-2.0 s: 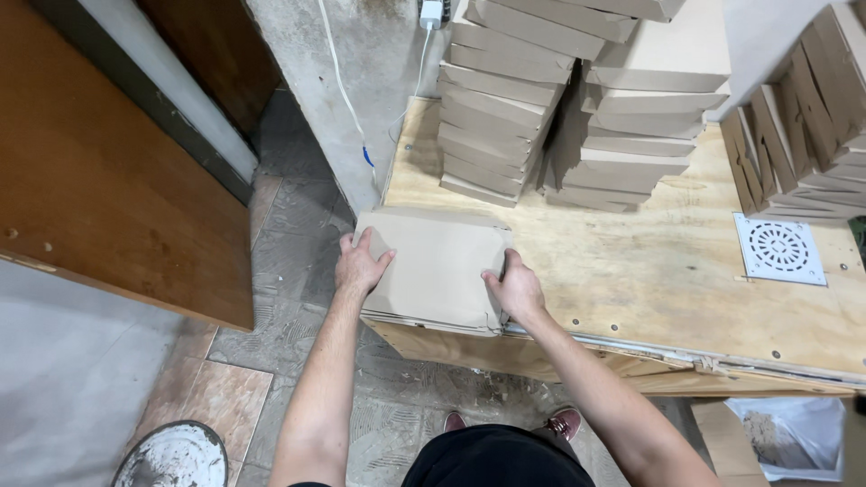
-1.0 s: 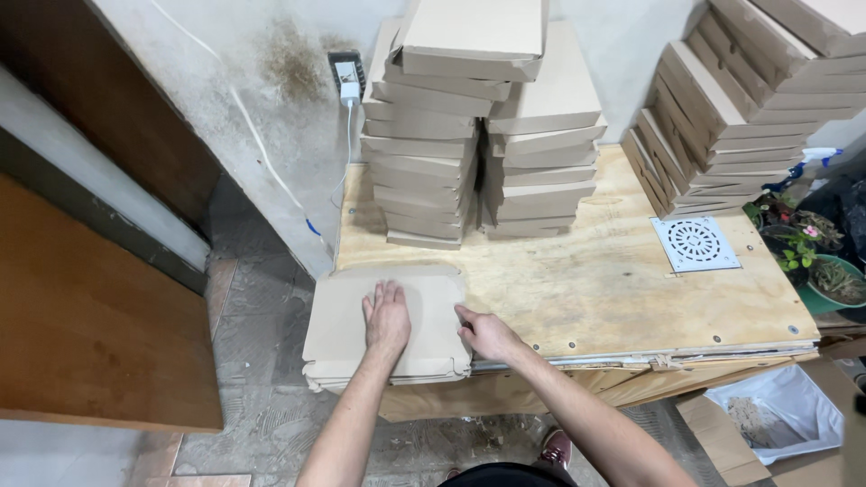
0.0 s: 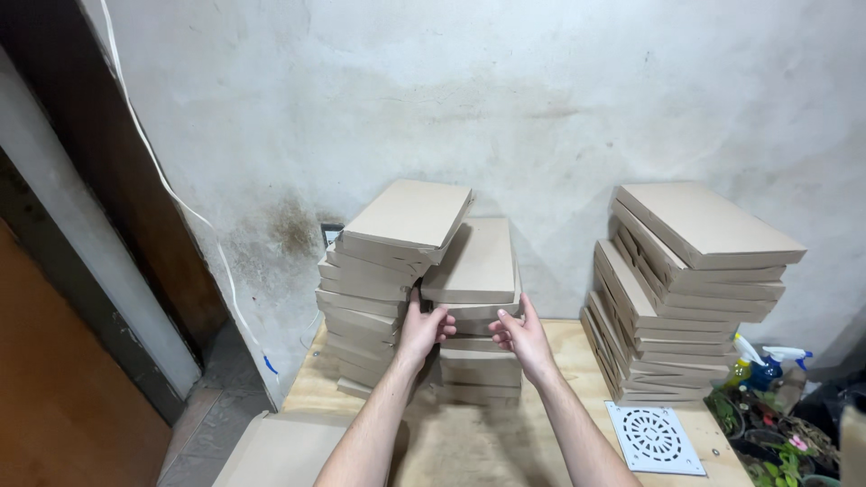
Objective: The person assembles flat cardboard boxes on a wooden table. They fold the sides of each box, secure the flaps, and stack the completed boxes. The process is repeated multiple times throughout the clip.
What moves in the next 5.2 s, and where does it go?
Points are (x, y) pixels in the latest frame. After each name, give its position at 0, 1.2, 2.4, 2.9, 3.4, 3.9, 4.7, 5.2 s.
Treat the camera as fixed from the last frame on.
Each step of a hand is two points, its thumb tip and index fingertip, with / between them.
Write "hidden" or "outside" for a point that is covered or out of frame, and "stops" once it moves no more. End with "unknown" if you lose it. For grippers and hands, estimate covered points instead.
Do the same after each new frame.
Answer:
cardboard box lid: (474, 261) (514, 402) (539, 414) (516, 424) outside outside outside outside
cardboard box base tray: hidden hidden (652, 457) (676, 461) stops
left hand: (446, 307)/(417, 294) (473, 419)/(458, 396) (504, 419)/(498, 408) (514, 461)/(517, 456) outside (495, 468)/(494, 448) (502, 470)/(499, 464) (488, 464)/(484, 468)
right hand: (500, 313)/(523, 297) (562, 429)/(570, 421) (624, 479)/(641, 481) outside/(675, 481) (559, 481)/(562, 458) (536, 466)/(522, 454) (517, 475)/(511, 477) (520, 474)/(513, 468)

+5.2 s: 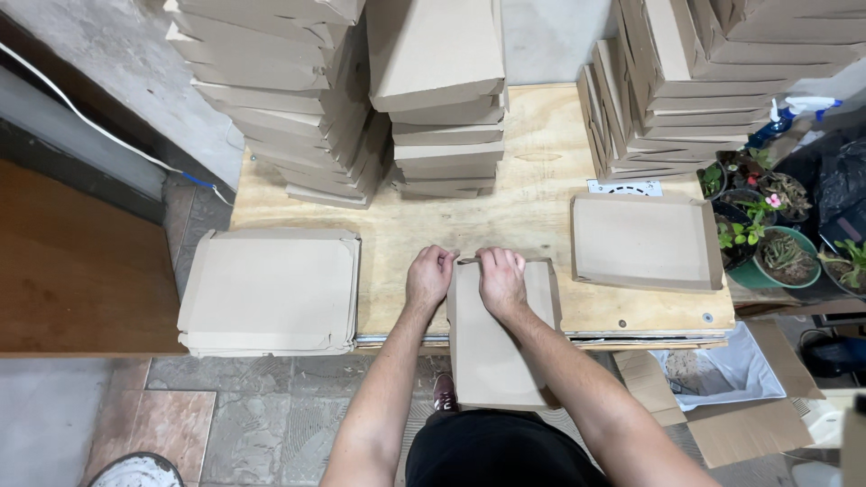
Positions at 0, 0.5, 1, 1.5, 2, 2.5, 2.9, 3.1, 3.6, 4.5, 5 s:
cardboard box lid: (503, 333) (506, 330) (511, 304) (514, 302) (515, 301) (510, 302) (505, 310) (500, 298) (475, 300) (470, 308) (470, 308)
left hand: (452, 254)/(448, 258) (432, 251)/(432, 251) (441, 250)/(437, 239) (443, 251)/(444, 241) (453, 247)/(452, 245) (436, 246)/(432, 249) (419, 237)/(423, 243) (421, 238)/(422, 243) (432, 255)/(431, 241) (438, 260)/(442, 229) (441, 258)/(440, 227)
right hand: (483, 261)/(477, 256) (489, 265)/(490, 260) (438, 302)/(437, 299) (472, 270)/(469, 247) (469, 273)/(462, 252) (472, 267)/(475, 243) (460, 273)/(461, 269) (441, 287)/(444, 283) (423, 299)/(427, 290) (445, 264)/(453, 233) (444, 261)/(451, 235)

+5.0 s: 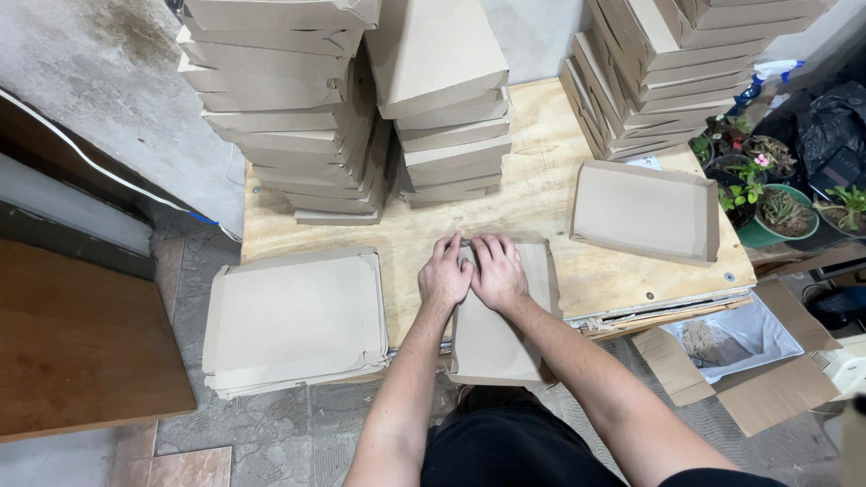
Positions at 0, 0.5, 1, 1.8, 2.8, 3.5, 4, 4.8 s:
cardboard box lid: (503, 308) (504, 310) (506, 312) (505, 311) (504, 318) (539, 292) stops
left hand: (467, 263)/(460, 233) (466, 264)/(466, 235) (467, 263)/(467, 236) (467, 261)/(466, 239) (446, 263)/(432, 234) (457, 254)/(453, 244) (460, 253)/(464, 247) (465, 256)/(459, 254)
right hand: (470, 265)/(473, 238) (473, 269)/(474, 238) (470, 265)/(475, 239) (469, 265)/(475, 240) (502, 257)/(505, 240) (469, 286)/(465, 275) (482, 271)/(477, 250) (480, 275)/(474, 254)

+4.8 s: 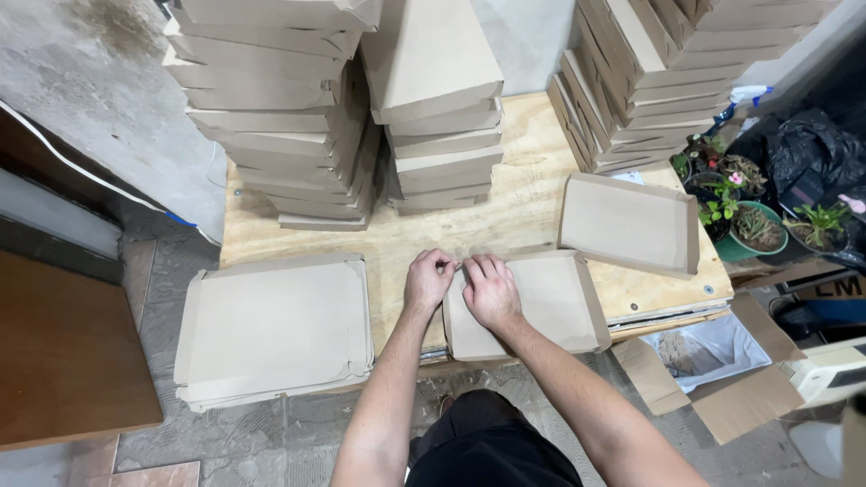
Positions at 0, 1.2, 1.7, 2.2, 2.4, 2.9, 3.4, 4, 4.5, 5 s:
cardboard box lid: (524, 304) (494, 291) (486, 245) (477, 270) (475, 284) (473, 285) (473, 285) (476, 285) (479, 278) (489, 252)
left hand: (455, 264)/(449, 261) (414, 255)/(419, 253) (373, 225)/(391, 228) (421, 299)/(416, 279) (426, 315)/(420, 292) (446, 328)/(441, 254) (448, 331)/(447, 255) (468, 338)/(465, 271) (473, 335)/(473, 272) (478, 301)/(456, 264)
right hand: (471, 283)/(464, 262) (513, 248)/(521, 229) (601, 214)/(563, 229) (535, 274)/(535, 257) (529, 288)/(526, 271) (486, 310)/(493, 250) (485, 311)/(486, 244) (488, 305)/(494, 266) (525, 267)/(525, 250) (558, 247)/(560, 230)

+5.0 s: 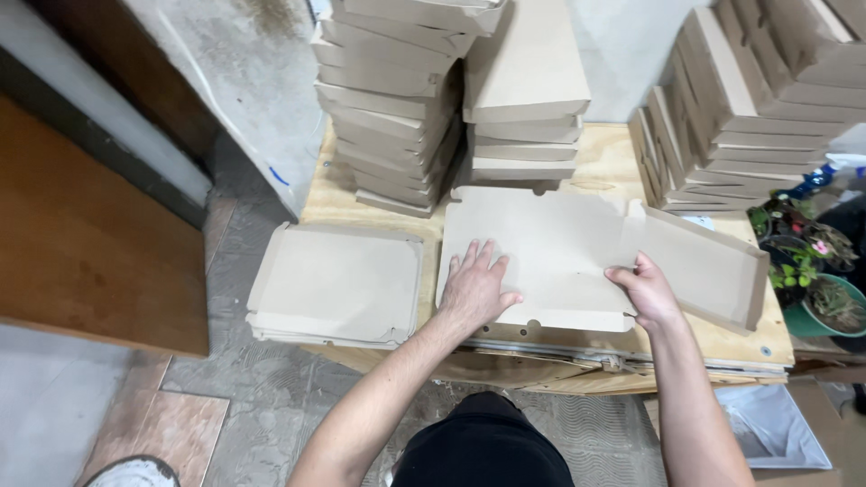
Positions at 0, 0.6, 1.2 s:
cardboard box lid: (539, 260) (351, 262) (338, 283)
left hand: (520, 297)/(505, 260) (404, 275)/(393, 247) (389, 299)/(393, 274)
right hand: (608, 271)/(613, 256) (415, 265)/(419, 244) (406, 290)/(421, 291)

